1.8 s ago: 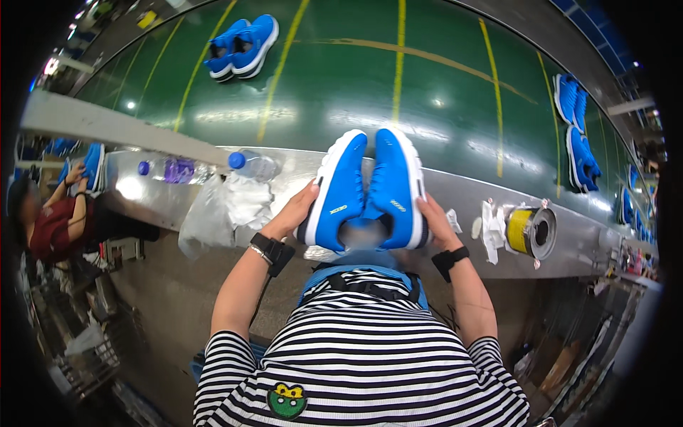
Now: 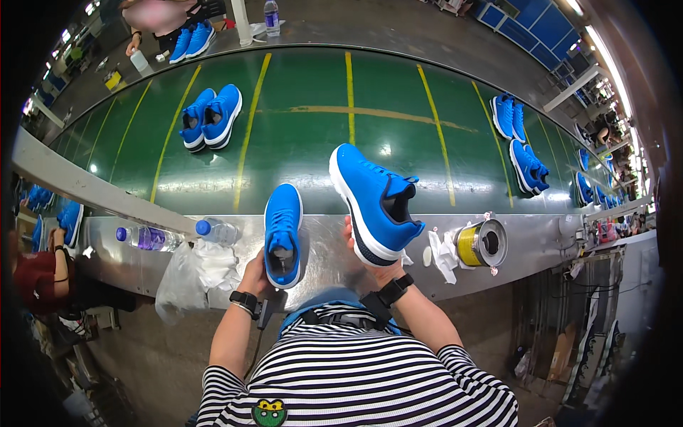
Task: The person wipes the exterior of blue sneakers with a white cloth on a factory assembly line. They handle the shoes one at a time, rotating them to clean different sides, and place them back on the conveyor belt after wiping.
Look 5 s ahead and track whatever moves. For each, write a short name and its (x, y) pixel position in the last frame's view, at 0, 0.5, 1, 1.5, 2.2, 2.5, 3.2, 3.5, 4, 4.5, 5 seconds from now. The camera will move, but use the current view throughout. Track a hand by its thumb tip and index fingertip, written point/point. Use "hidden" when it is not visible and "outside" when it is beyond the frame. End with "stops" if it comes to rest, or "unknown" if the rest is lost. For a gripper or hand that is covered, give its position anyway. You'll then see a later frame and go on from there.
blue sneaker (right foot): (374, 205) (351, 213) (346, 235) stops
clear bottle with blue cap: (218, 231) (218, 231) (218, 231) (218, 231) (218, 231) (218, 231) (218, 231) (218, 231) (227, 230) (225, 220) (223, 216)
white wiping cloth: hidden hidden hidden hidden hidden hidden (233, 265) (234, 276) (275, 266) (269, 256) (268, 256)
left hand: (265, 245)/(277, 244) (336, 244)/(346, 241) (336, 279)/(330, 253) (219, 264)/(218, 258) (196, 252)/(195, 252) (186, 255)/(185, 256) (228, 268)/(232, 267) (224, 257)/(219, 248) (237, 238)/(231, 207) (238, 241)/(253, 221) (233, 235)/(258, 225)
right hand: (390, 215)/(355, 210) (376, 226)/(349, 223) (369, 264)/(365, 256) (380, 273)/(379, 268) (406, 264)/(407, 260) (428, 260)/(429, 258) (248, 283)/(243, 263) (240, 266)/(241, 256) (270, 261)/(270, 257) (263, 248)/(264, 246) (262, 250)/(260, 248)

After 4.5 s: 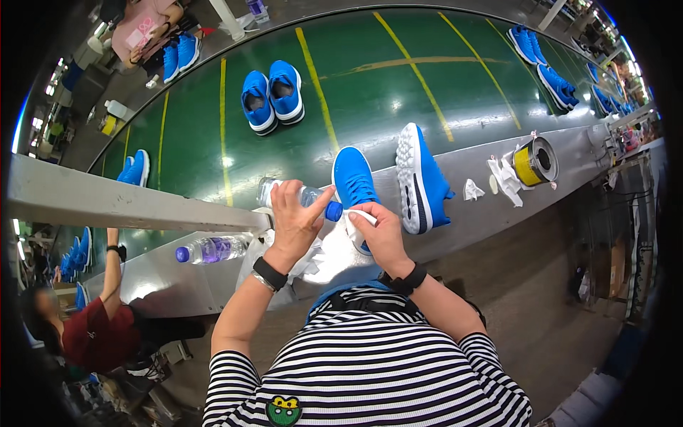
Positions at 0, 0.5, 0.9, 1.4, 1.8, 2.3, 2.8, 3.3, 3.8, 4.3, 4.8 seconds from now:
clear bottle with blue cap: (299, 199) (296, 195) (307, 202) (276, 205) (302, 199) stops
white wiping cloth: (359, 221) (354, 223) (356, 225) (428, 226) (427, 230) (425, 229) (427, 232) (432, 230) stops
left hand: (316, 218)/(332, 189) (311, 213)/(339, 192) (313, 217)/(319, 183) (282, 211)/(266, 198) (340, 254)/(330, 231) (405, 217)/(391, 200) (403, 222)/(388, 203) (403, 221)/(387, 204) (406, 222)/(389, 204) stops
right hand: (352, 215)/(350, 213) (347, 219)/(343, 218) (353, 221)/(349, 216) (424, 226)/(429, 220) (422, 231)/(427, 221) (426, 231)/(426, 220) (426, 233)/(425, 223) (428, 230)/(429, 222) stops

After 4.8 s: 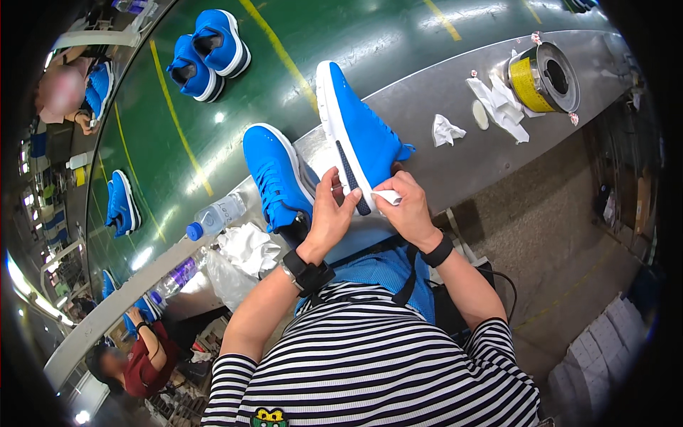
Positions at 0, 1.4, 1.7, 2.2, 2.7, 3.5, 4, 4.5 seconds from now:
blue sneaker (right foot): (360, 135) (360, 135) (361, 135) (362, 134) (361, 133) (361, 140) (354, 141) (315, 165)
white wiping cloth: (387, 196) (390, 196) (386, 194) (388, 194) (385, 194) (423, 162) (431, 162) (431, 162)
left hand: (358, 193)/(336, 169) (357, 192)/(336, 168) (358, 194)/(336, 171) (358, 194)/(339, 172) (357, 194)/(339, 172) (348, 194)/(333, 171) (342, 190)/(336, 168) (346, 245)/(352, 234)
right hand: (379, 198)/(382, 193) (380, 199)/(381, 193) (378, 196)/(380, 190) (379, 198)/(381, 193) (378, 198)/(380, 193) (416, 164)/(411, 158) (395, 204)/(391, 173) (363, 224)/(327, 219)

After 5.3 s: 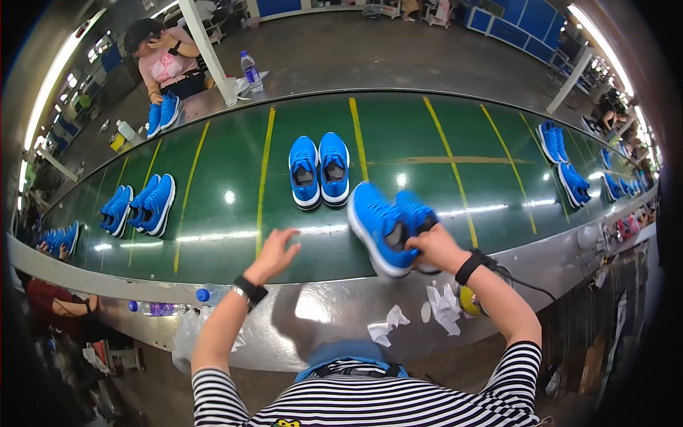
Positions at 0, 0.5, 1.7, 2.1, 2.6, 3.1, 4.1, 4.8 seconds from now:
blue sneaker (left foot): (380, 228) (438, 199) stops
blue sneaker (right foot): (419, 224) (465, 198) stops
blue sneaker (left foot): (304, 172) (307, 161) (271, 313) (283, 318) (286, 320) (282, 319) (263, 327) (281, 321)
blue sneaker (right foot): (334, 169) (338, 167) (313, 314) (336, 315) (341, 316) (346, 317) (336, 322) (320, 314)
left hand: (299, 246)/(298, 232) (333, 205)/(326, 186) (269, 332)/(258, 316) (276, 338)/(279, 324) (279, 330)/(285, 318) (272, 331)/(276, 319) (253, 345)/(243, 320) (291, 357)/(270, 325)
right hand: (414, 265)/(408, 250) (436, 243)/(439, 220) (316, 339)/(333, 315) (346, 332)/(346, 320) (353, 331)/(350, 319) (357, 330)/(354, 319) (362, 350)/(360, 320) (336, 349)/(336, 316)

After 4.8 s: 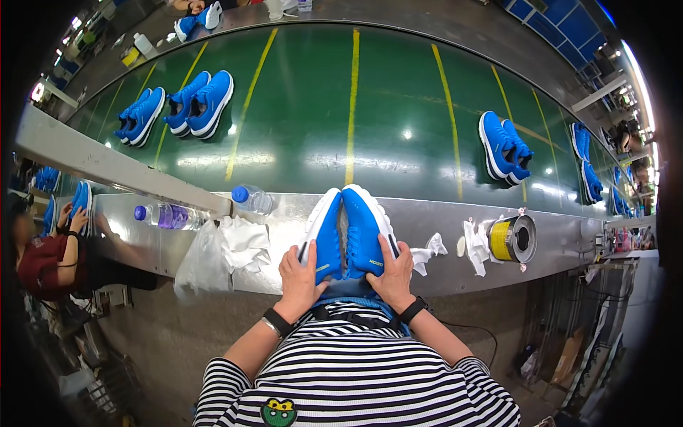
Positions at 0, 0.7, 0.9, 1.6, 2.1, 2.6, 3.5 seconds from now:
blue sneaker (right foot): (367, 231) (376, 240) (381, 237) (389, 239) (389, 237) (389, 237) (375, 242)
small crumpled white cloth: (437, 244) (437, 244) (434, 245) (382, 192) (383, 196) (405, 191) (444, 227)
left hand: (323, 280)/(307, 240) (376, 240)/(346, 213) (385, 238)/(348, 202) (395, 245)/(368, 205) (397, 246)/(370, 206) (394, 246)/(368, 205) (350, 252)/(342, 226)
right hand: (372, 273)/(383, 235) (440, 250)/(441, 242) (437, 248)/(438, 243) (388, 194)/(387, 192) (387, 194)/(386, 192) (409, 193)/(408, 191) (401, 264)/(402, 246)

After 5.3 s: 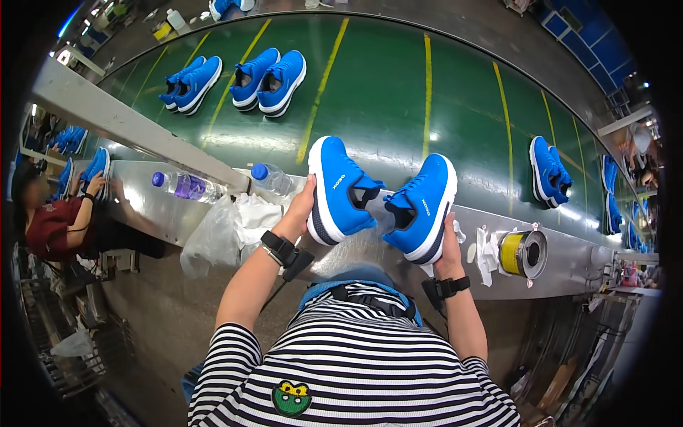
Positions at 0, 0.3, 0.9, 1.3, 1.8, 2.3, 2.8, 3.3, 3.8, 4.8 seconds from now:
blue sneaker (left foot): (340, 190) (341, 190) (345, 191) (395, 171) (466, 130) (481, 128) stops
blue sneaker (right foot): (423, 209) (413, 205) (413, 197) (459, 193) (491, 149) (505, 164) (477, 185) (406, 182) (395, 241) (393, 242)
small crumpled white cloth: (459, 231) (459, 231) (459, 231) (459, 231) (459, 231) (459, 231) (459, 231) (459, 231) (438, 209) (445, 207)
left hand: (312, 174)/(328, 183) (315, 178)/(339, 180) (332, 187)/(361, 189) (386, 172)/(403, 180) (461, 145)/(443, 140) (460, 152)/(453, 141) (481, 176)/(465, 162) (406, 167)/(402, 168) (398, 229)/(387, 220) (399, 233)/(389, 220)
right hand: (451, 214)/(430, 210) (442, 206)/(421, 197) (431, 205)/(402, 193) (472, 204)/(446, 189) (493, 168)/(493, 171) (496, 197)/(496, 186) (467, 231)/(465, 216) (448, 265)/(450, 258) (438, 215)/(437, 210) (447, 211)/(448, 207)

